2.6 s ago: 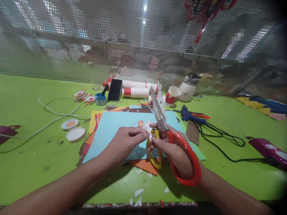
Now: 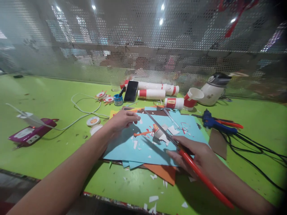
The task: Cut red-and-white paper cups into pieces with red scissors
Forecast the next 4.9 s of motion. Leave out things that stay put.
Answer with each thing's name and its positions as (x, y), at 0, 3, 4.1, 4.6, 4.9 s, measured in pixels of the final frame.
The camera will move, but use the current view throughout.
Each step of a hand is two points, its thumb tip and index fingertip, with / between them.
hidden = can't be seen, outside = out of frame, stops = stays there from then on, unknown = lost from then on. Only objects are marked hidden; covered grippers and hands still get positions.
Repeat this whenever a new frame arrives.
small red-and-white paper cup piece: (139, 119) (135, 113) (133, 130) (134, 132) (134, 121)
left hand: (142, 118)/(138, 122) (137, 110)/(136, 114) (136, 130)/(136, 133) (136, 133)/(137, 134) (135, 118)/(135, 120)

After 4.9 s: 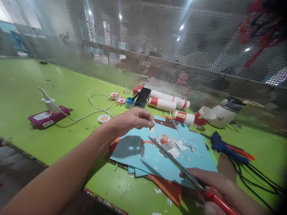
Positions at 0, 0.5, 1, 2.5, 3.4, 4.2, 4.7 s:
red and yellow scissors: hidden (204, 148) (186, 160) (197, 156) (202, 150) (205, 150) (201, 155)
small red-and-white paper cup piece: (152, 128) (173, 139) (163, 123) (179, 163) (151, 134) (168, 144) (181, 159)
left hand: (154, 126)/(153, 128) (174, 131)/(167, 135) (163, 122)/(160, 125) (191, 166)/(180, 168) (154, 109)/(162, 126) (174, 142)/(170, 148) (186, 160)/(182, 166)

